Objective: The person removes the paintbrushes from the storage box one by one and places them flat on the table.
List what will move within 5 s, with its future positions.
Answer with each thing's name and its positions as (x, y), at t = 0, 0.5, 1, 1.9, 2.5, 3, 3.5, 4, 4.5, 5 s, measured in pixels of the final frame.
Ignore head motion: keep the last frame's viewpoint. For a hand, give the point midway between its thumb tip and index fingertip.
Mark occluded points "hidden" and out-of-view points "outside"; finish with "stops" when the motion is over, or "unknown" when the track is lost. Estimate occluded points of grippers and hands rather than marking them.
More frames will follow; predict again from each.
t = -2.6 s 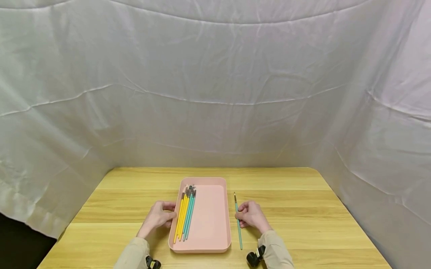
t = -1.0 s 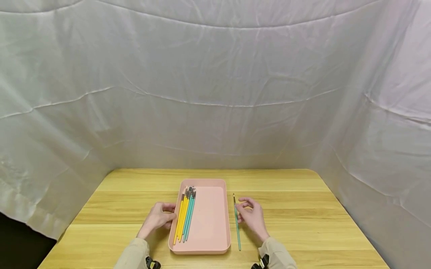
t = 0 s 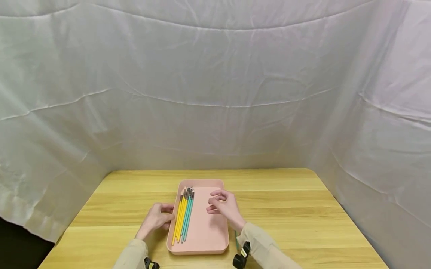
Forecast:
teal paintbrush: (189, 215) (189, 215) (189, 215) (189, 215) (189, 215) (190, 215) (191, 214) (191, 213) (194, 211) (201, 212)

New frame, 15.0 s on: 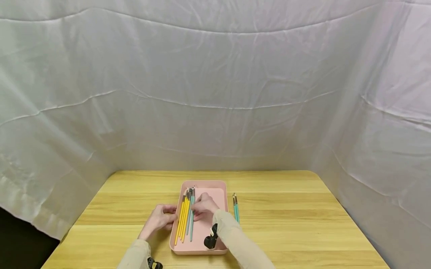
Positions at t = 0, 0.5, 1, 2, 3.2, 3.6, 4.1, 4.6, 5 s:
teal paintbrush: hidden (196, 213) (200, 213) (228, 214) (242, 217) stops

